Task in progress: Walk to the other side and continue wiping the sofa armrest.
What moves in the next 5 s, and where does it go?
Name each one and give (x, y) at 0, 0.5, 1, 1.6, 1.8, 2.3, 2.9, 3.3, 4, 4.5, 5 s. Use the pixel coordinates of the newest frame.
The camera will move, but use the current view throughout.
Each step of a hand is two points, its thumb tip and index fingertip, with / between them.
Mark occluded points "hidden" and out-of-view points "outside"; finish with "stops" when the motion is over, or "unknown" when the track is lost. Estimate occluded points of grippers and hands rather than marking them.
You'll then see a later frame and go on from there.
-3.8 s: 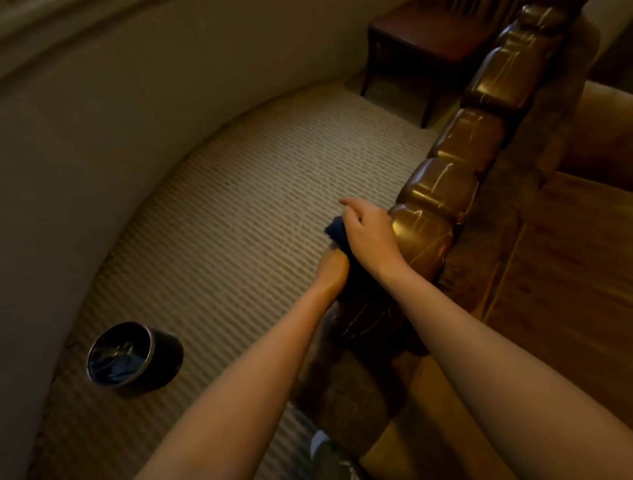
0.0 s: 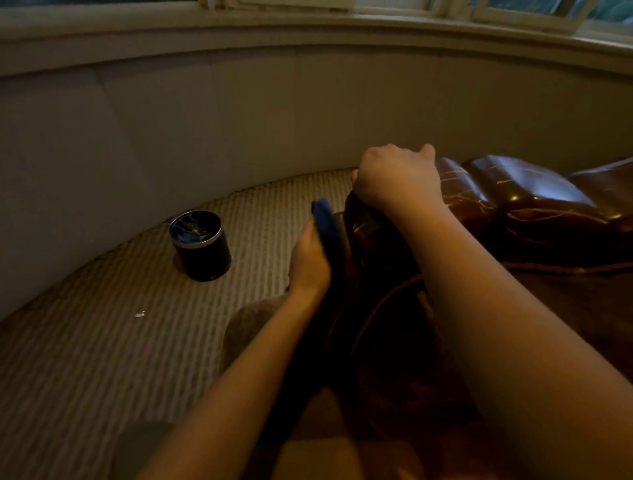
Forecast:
dark blue cleaning cloth: (327, 232) (314, 259) (303, 281) (297, 285) (334, 219) (337, 235) (334, 230) (410, 221) (410, 207) (426, 175) (419, 175)
right hand: (362, 164)/(368, 174) (364, 163)/(370, 176) (360, 164)/(371, 172) (360, 166)/(371, 178) (361, 166)/(371, 178) (386, 131)/(380, 168) (468, 264)/(433, 274) (485, 204)/(488, 172) (425, 199)/(429, 174) (422, 139)/(425, 144) (332, 178)/(350, 174)

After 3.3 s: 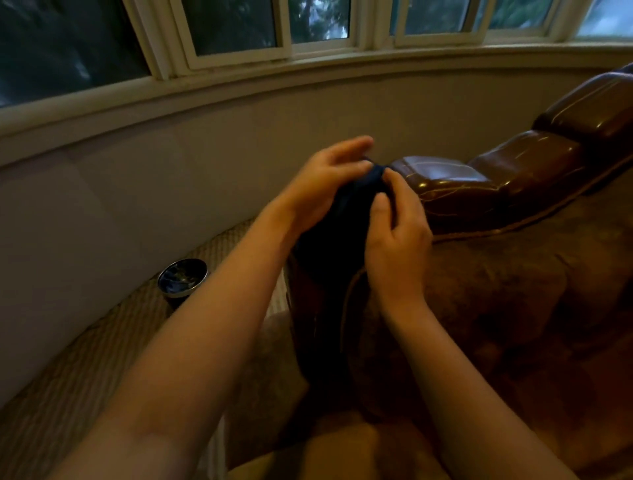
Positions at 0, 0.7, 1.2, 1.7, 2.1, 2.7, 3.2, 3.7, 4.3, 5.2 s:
dark blue cleaning cloth: (344, 220) (346, 210) (361, 183) (353, 184) (342, 190) (331, 211) (348, 211) (310, 342) (311, 366) (294, 368)
left hand: (360, 167)/(368, 143) (288, 193)/(302, 178) (291, 208)/(305, 197) (277, 216)/(281, 200) (273, 212)/(279, 201) (282, 202)/(290, 195) (304, 225)/(304, 200) (298, 314)/(289, 285) (307, 351)/(301, 352) (289, 381)/(293, 376)
right hand: (384, 194)/(385, 171) (352, 200)/(357, 182) (349, 157)/(355, 160) (284, 200)/(300, 195) (339, 171)/(346, 186) (344, 192)/(349, 181) (353, 215)/(383, 195) (306, 353)/(323, 321) (323, 357)/(325, 353) (309, 374)/(306, 356)

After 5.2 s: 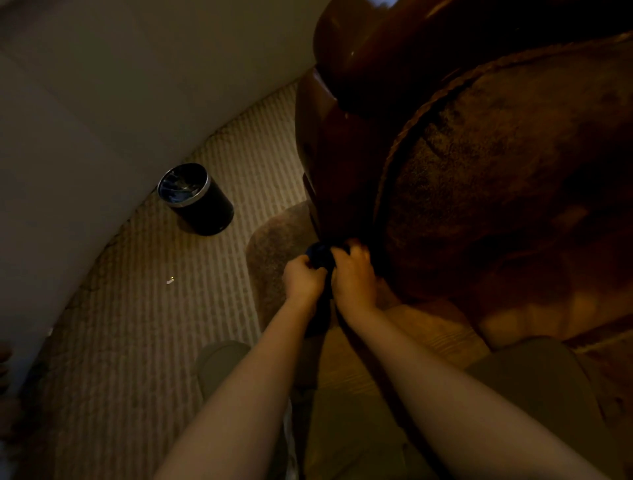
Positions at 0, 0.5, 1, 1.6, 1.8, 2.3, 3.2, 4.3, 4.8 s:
dark blue cleaning cloth: (322, 259) (355, 212) (344, 212) (277, 193) (302, 125) (281, 90) (305, 129) (328, 156) (311, 128)
left hand: (318, 273)/(322, 268) (341, 215)/(349, 206) (317, 213)/(319, 203) (254, 198)/(260, 190) (281, 109)/(299, 89) (290, 118)/(283, 99) (302, 135)/(321, 145) (319, 162)/(331, 178) unknown
right hand: (340, 264)/(334, 246) (359, 226)/(356, 216) (341, 228)/(341, 225) (286, 216)/(294, 190) (320, 147)/(325, 127) (388, 70)/(371, 57) (290, 53)/(302, 73) (295, 36)/(315, 71) outside

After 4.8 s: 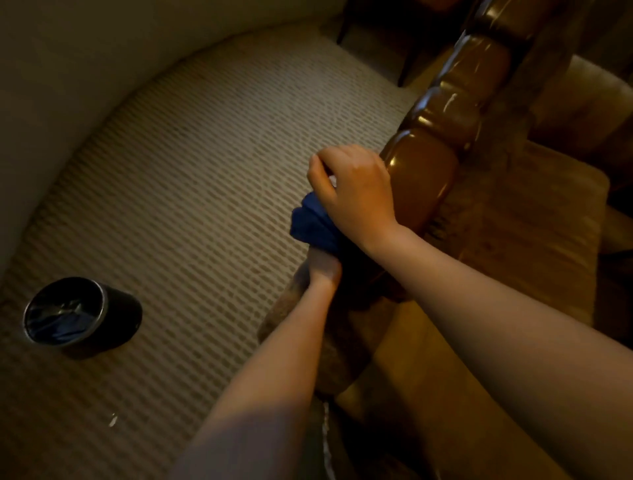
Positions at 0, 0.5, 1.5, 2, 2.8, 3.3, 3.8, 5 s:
dark blue cleaning cloth: (327, 237) (340, 234) (318, 239) (385, 150) (420, 163) (447, 121) (431, 186) (460, 122)
right hand: (319, 150)/(324, 180) (386, 277)/(371, 272) (352, 256)/(334, 265) (397, 179)/(411, 162) (393, 135)/(452, 122) (439, 78)/(493, 83) (432, 166)/(475, 184) (465, 101)/(494, 123)

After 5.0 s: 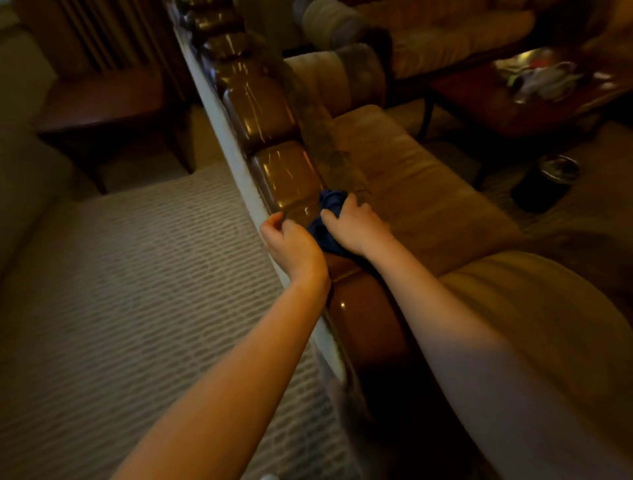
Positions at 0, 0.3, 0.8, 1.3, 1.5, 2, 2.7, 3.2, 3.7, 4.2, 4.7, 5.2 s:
dark blue cleaning cloth: (330, 220) (355, 243) (338, 188) (347, 196) (337, 215) (355, 214) (322, 221) (316, 288) (286, 241) (295, 235) (346, 310) (381, 408)
left hand: (285, 225)/(284, 213) (233, 202)/(236, 191) (305, 132)/(317, 130) (315, 158)/(310, 164) (313, 157)/(311, 166) (316, 160)/(315, 169) (316, 166)/(314, 172) (316, 176)/(333, 184) (320, 178)/(336, 184) (321, 174)/(331, 179) (346, 221)/(367, 233) (368, 251)/(386, 255)
right hand: (321, 209)/(348, 195) (308, 228)/(353, 202) (349, 186)/(354, 180) (345, 189)/(358, 197) (326, 181)/(345, 190) (338, 183)/(350, 200) (293, 219)/(303, 205) (300, 285)/(315, 294) (281, 239)/(281, 244) (284, 235)/(285, 226) (333, 270)/(348, 273) (395, 431)/(409, 431)

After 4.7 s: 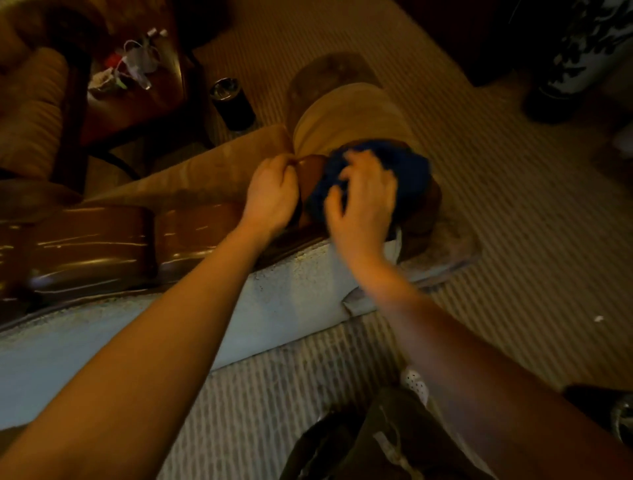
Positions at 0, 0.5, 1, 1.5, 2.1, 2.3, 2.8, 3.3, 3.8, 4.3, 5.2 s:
dark blue cleaning cloth: (376, 182) (431, 205) (403, 182) (430, 221) (336, 204) (299, 200) (198, 195) (195, 224) (216, 219) (254, 204) (210, 221)
left hand: (290, 167)/(297, 165) (327, 151)/(326, 150) (325, 153)/(327, 152) (322, 153)/(325, 156) (271, 141)/(279, 139) (180, 168)/(180, 166) (114, 189)/(114, 184) (107, 183)/(118, 189) (108, 179)/(123, 185) (101, 179)/(116, 192) (101, 182)/(114, 197)
right hand: (336, 189)/(340, 179) (450, 191)/(446, 188) (375, 188)/(379, 169) (447, 208)/(439, 213) (332, 206)/(315, 194) (280, 201)/(262, 186) (183, 174)/(189, 156) (152, 197)/(163, 219) (169, 189)/(184, 208) (222, 190)/(240, 193) (168, 205)/(171, 203)

